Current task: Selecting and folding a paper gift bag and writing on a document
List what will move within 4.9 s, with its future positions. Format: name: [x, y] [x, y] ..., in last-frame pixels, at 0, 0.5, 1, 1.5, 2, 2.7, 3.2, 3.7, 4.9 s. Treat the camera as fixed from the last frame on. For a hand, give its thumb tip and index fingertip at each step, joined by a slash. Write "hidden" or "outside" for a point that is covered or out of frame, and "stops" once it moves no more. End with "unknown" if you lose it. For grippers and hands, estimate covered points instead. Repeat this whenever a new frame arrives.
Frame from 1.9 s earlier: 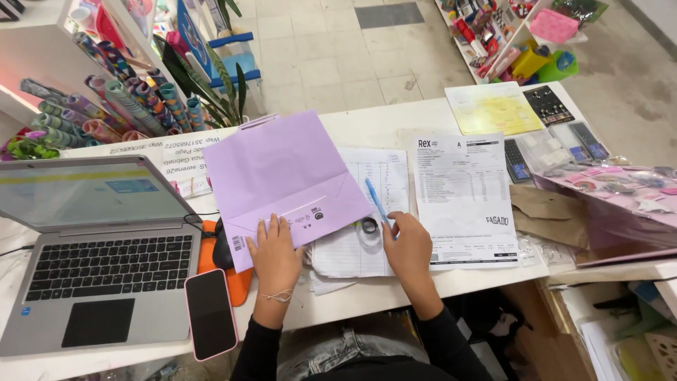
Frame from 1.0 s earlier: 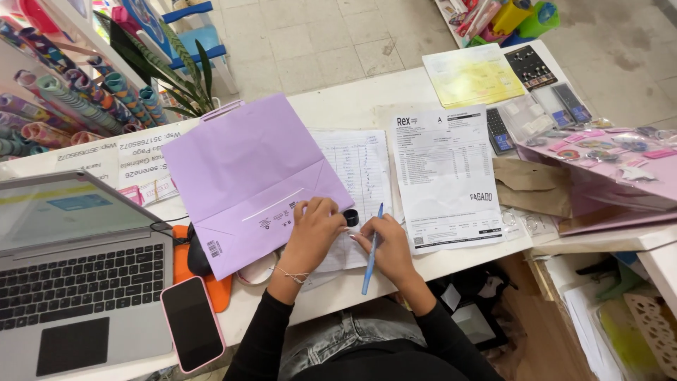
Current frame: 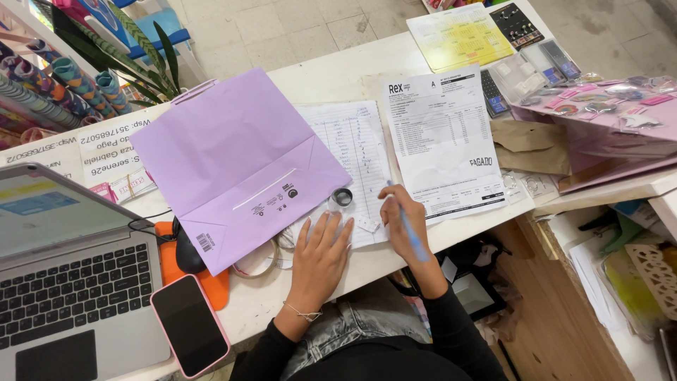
blue ballpoint pen: [408, 228] [386, 199] [384, 208] [382, 208] [384, 208] [385, 208] [388, 207] [398, 188] [362, 171]
left hand: [348, 244]/[352, 220] [352, 246]/[353, 222] [352, 245]/[352, 222] [351, 244]/[351, 221] [352, 245]/[351, 221] [352, 245]/[351, 222] [352, 245]/[352, 220] [351, 245]/[352, 222] [337, 215]/[318, 205]
right hand: [389, 197]/[380, 203] [349, 211]/[352, 212] [347, 210]/[350, 217] [347, 211]/[349, 218] [348, 210]/[351, 217] [350, 210]/[352, 216] [353, 208]/[354, 214] [364, 201]/[363, 206] [345, 225]/[344, 203]

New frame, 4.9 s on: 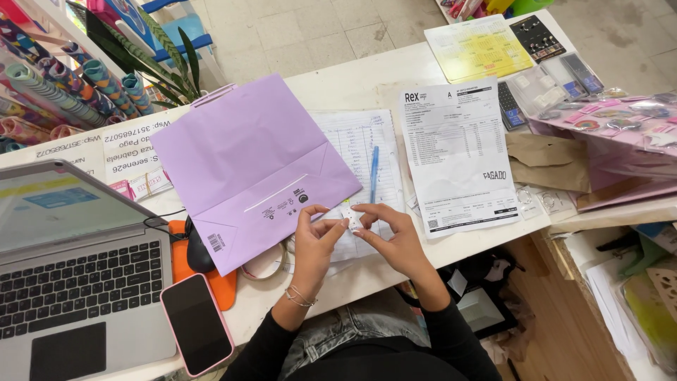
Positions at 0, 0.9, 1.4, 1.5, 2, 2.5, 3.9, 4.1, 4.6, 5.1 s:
small white price sticker: hidden [353, 228] [352, 223] [350, 218] [290, 205] [257, 220] hidden hidden hidden hidden
left hand: [346, 221]/[328, 210] [350, 227]/[334, 218] [347, 219]/[329, 217] [344, 220]/[330, 218] [287, 218]/[285, 206] [250, 226]/[257, 225] [246, 221]/[243, 223] [246, 220]/[242, 222] [248, 222]/[240, 225] [245, 223]/[230, 222]
right hand: [354, 232]/[354, 210] [354, 229]/[354, 226] [355, 222]/[355, 223] [355, 214]/[354, 213] [321, 199]/[295, 196] [284, 217]/[259, 213] [271, 221]/[271, 220] [270, 222]/[271, 222] [263, 229]/[255, 221] [261, 229]/[252, 221]

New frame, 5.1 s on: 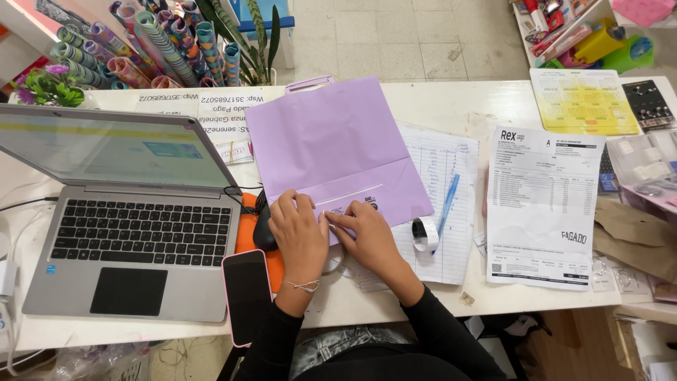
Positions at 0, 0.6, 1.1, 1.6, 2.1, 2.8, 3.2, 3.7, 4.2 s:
lilac paper gift bag: [335, 160] [335, 160] [339, 163] [338, 163] [355, 165] [403, 219] [422, 303] outside outside
small white price sticker: hidden [328, 215] hidden hidden hidden [416, 292] outside outside outside
left hand: [320, 216]/[309, 212] [316, 216]/[311, 214] [347, 238]/[341, 210] [351, 246]/[346, 211] [341, 219]/[353, 197] [375, 313]/[376, 281] outside outside outside
right hand: [334, 226]/[326, 216] [349, 242]/[343, 217] [355, 255]/[358, 222] [357, 234]/[350, 210] [381, 219]/[371, 200] [493, 285]/[467, 258] outside/[474, 363] outside outside

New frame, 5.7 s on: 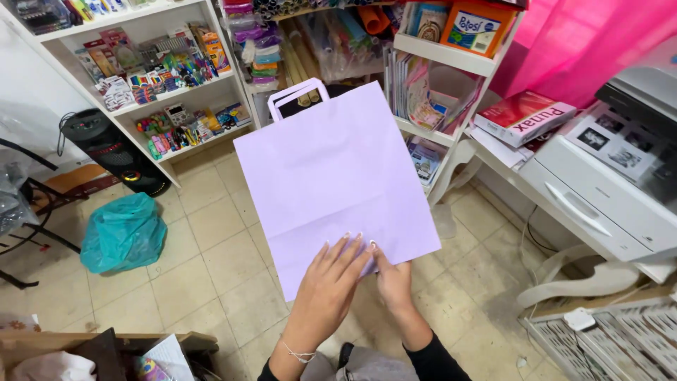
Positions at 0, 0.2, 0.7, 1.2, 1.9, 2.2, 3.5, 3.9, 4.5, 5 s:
lilac paper gift bag: [336, 188] [338, 146] [307, 53] [304, 4] outside outside outside stops
left hand: [356, 276]/[372, 248] [329, 228]/[333, 202] [275, 98]/[295, 79] [277, 38]/[293, 22] outside outside outside outside outside outside
right hand: [373, 248]/[384, 231] [367, 204]/[382, 187] [328, 101]/[345, 94] [323, 48]/[339, 43] outside outside outside outside outside outside

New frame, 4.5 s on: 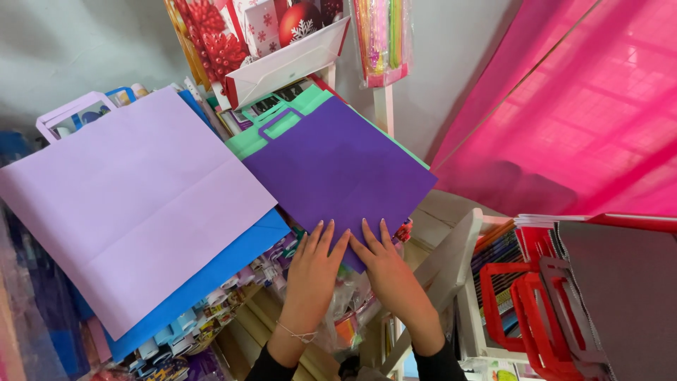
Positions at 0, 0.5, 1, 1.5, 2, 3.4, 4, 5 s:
dark purple paper gift bag: [338, 175] [348, 165] [363, 157] [373, 176] [376, 154] outside outside hidden
left hand: [328, 261]/[345, 232] [357, 256]/[326, 215] [340, 249]/[349, 230] [349, 224]/[345, 203] [358, 243]/[351, 210] outside outside unknown
right hand: [380, 266]/[350, 234] [382, 243]/[364, 210] [405, 248]/[391, 205] [412, 240]/[394, 217] [412, 255]/[399, 237] outside outside unknown

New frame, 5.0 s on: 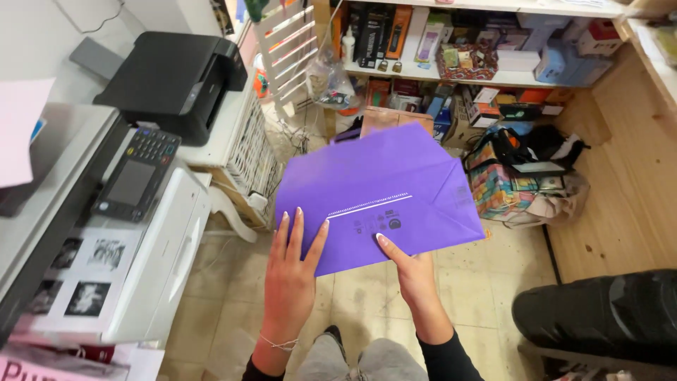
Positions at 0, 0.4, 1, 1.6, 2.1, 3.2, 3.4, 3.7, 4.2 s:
dark purple paper gift bag: [376, 199] [406, 161] [441, 85] [441, 9] [425, 28] [607, 25] [601, 24] [598, 14] outside
left hand: [301, 253]/[326, 224] [334, 187]/[364, 165] [411, 80]/[425, 66] [405, 37]/[390, 20] [391, 37]/[388, 18] [570, 32]/[568, 12] [574, 25]/[566, 4] [579, 18]/outside outside
right hand: [380, 238]/[394, 217] [428, 166]/[501, 158] [468, 123]/[453, 93] [452, 37]/[447, 26] [437, 55]/[438, 42] [608, 82]/[662, 47] [608, 79]/[642, 51] [624, 66]/[652, 30] outside

